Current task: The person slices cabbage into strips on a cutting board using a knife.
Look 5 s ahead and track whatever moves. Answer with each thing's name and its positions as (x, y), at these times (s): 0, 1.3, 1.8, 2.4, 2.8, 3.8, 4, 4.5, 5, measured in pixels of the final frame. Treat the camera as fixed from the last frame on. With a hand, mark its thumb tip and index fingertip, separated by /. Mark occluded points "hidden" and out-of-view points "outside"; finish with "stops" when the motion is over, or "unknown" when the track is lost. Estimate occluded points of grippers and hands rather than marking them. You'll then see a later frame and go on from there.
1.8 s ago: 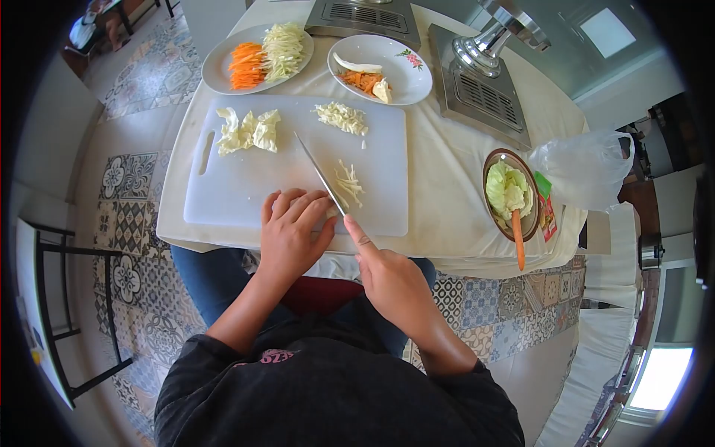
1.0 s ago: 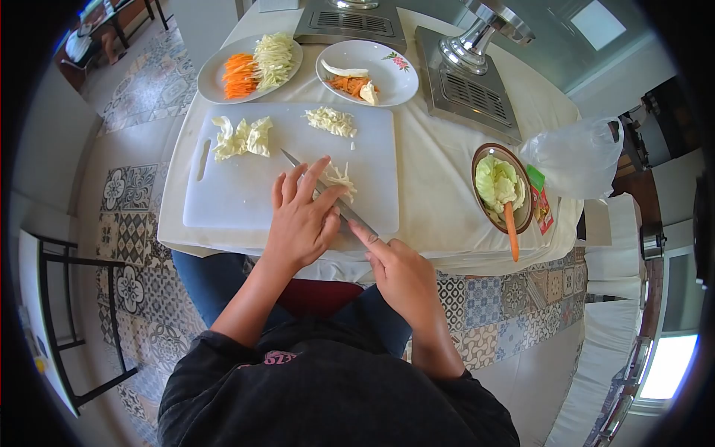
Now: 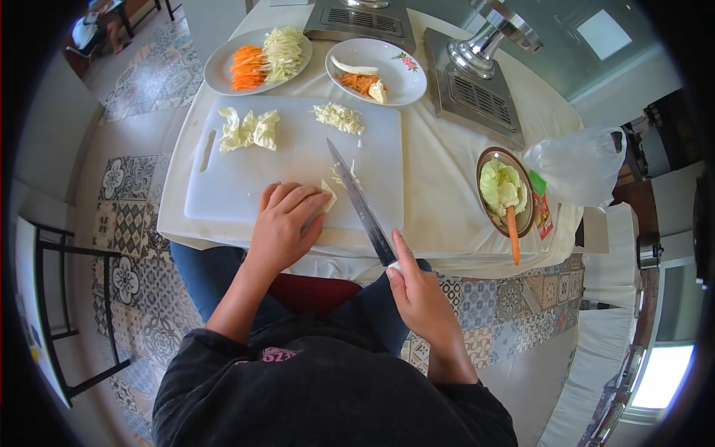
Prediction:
white-handled chef's knife: (371, 227) (352, 217) (359, 227) (399, 264) (392, 247) (378, 246) (381, 247) (359, 226) (373, 243)
right hand: (390, 270)/(400, 228) (393, 271)/(366, 223) (399, 281)/(373, 236) (431, 315)/(411, 270) (420, 301)/(409, 259) (407, 296)/(394, 251) (413, 298)/(398, 253) (390, 273)/(374, 229) (405, 293)/(387, 251)

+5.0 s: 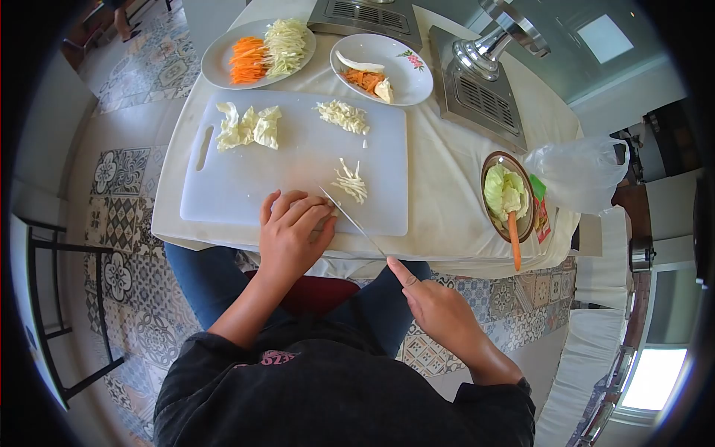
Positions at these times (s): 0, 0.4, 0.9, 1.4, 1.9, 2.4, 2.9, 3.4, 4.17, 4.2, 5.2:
white-handled chef's knife: (378, 248) (383, 228) (391, 231) (385, 232) (397, 226) (401, 233) (399, 240) (374, 240) (379, 254) (381, 254) (369, 228)
left hand: (327, 219)/(328, 209) (326, 219)/(330, 202) (337, 205)/(342, 184) (351, 207)/(353, 182) (295, 193)/(297, 179) (301, 181)/(300, 175) (320, 193)/(322, 184) (333, 222)/(333, 211) (331, 220)/(331, 211) stops
right hand: (408, 298)/(393, 257) (414, 278)/(399, 242) (411, 274)/(396, 241) (404, 272)/(390, 243) (414, 276)/(411, 241) (414, 281)/(415, 248) (413, 286)/(412, 250) (396, 285)/(387, 247) (405, 304)/(396, 259) (406, 305)/(398, 260) (396, 269)/(377, 239)

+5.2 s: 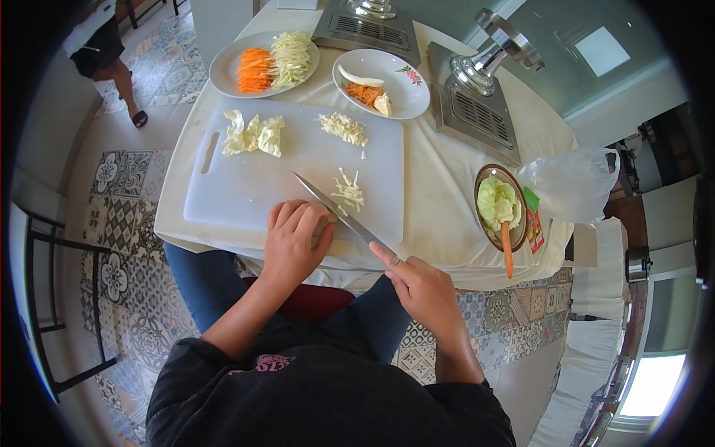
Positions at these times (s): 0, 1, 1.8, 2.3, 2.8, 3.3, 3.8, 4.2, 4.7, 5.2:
white-handled chef's knife: (365, 235) (370, 224) (358, 231) (377, 253) (353, 224) (368, 234) (398, 267) (400, 260) stops
left hand: (325, 228)/(329, 212) (327, 221)/(330, 211) (332, 222)/(331, 215) (331, 220)/(331, 213) (331, 219)/(333, 211) (333, 217)/(333, 211) (333, 217)/(333, 211) (331, 218)/(333, 213) (344, 227)/(350, 210) (340, 217)/(343, 208)
right hand: (391, 275)/(373, 244) (393, 268)/(383, 231) (385, 278)/(370, 239) (404, 302)/(389, 261) (381, 270)/(367, 230) (390, 276)/(379, 236) (422, 310)/(411, 274) (421, 303)/(413, 267) stops

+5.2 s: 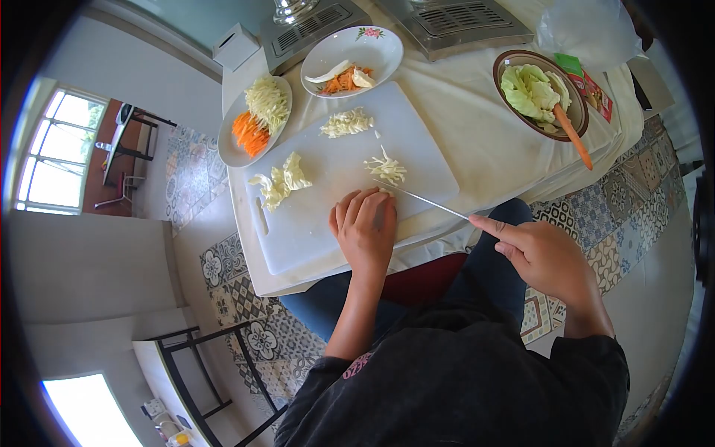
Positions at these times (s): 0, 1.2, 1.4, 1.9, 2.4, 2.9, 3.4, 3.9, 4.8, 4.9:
white-handled chef's knife: (459, 215) (404, 200) (406, 201) (430, 187) (451, 187) (452, 188) (442, 168) (426, 155) (429, 161) (428, 161)
bunch of thin cabbage strips: (387, 169) (387, 169) (387, 169) (387, 169) (391, 173) (395, 173) (380, 164) (257, 88) stops
left hand: (387, 203)/(383, 195) (388, 203)/(384, 202) (387, 203)/(382, 202) (379, 188)/(375, 180) (387, 188)/(395, 163) (388, 186)/(396, 168) (373, 171)/(378, 159) (254, 89)/(252, 81) (240, 84)/(241, 76) (238, 87)/(237, 78)
right hand: (504, 249)/(474, 216) (452, 233)/(419, 203) (453, 233)/(423, 204) (468, 229)/(446, 190) (479, 227)/(465, 186) (481, 230)/(470, 190) (469, 217)/(462, 179) (454, 197)/(449, 167) stops

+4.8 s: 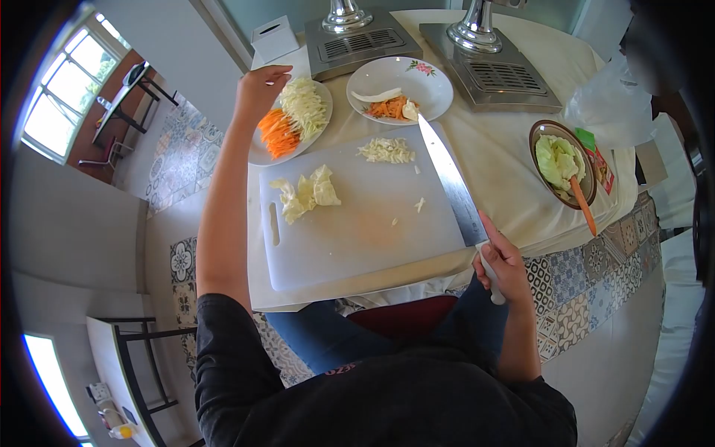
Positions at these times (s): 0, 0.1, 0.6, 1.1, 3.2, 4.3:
white-handled chef's knife: (464, 207) (463, 207) (466, 215) (464, 211) (462, 215) (453, 180)
pale cabbage leaf: (324, 186) (324, 186) (324, 186) (324, 186) (324, 186) (350, 206)
left hand: (287, 77)/(289, 68) (287, 79)/(288, 70) (396, 225)/(389, 215) (426, 207)/(427, 200) unknown
right hand: (481, 244)/(476, 215) (480, 245)/(474, 214) (480, 246)/(475, 213) (481, 247)/(475, 214) (479, 246)/(471, 214) (471, 208)/(461, 173)

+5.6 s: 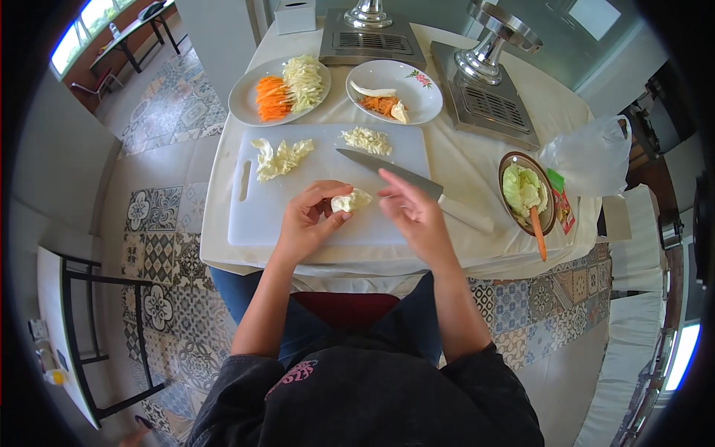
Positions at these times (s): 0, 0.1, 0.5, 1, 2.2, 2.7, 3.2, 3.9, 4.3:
white-handled chef's knife: (420, 184) (420, 184) (420, 184) (420, 184) (420, 184) (420, 184) (420, 186) (422, 236) (409, 247)
left hand: (349, 214)/(349, 184) (348, 218)/(347, 184) (343, 211)/(340, 189) (337, 195)/(349, 208) (330, 206)/(329, 198) (342, 227)/(352, 210) (350, 237)/(358, 213) (346, 226)/(357, 206) (339, 227)/(356, 206)
right hand: (382, 202)/(382, 178) (359, 202)/(357, 183) (366, 200)/(361, 188) (359, 193)/(360, 190) (360, 200)/(364, 193) (363, 207)/(365, 200) (452, 218)/(458, 192) (435, 261)/(439, 230) (420, 287)/(424, 245)

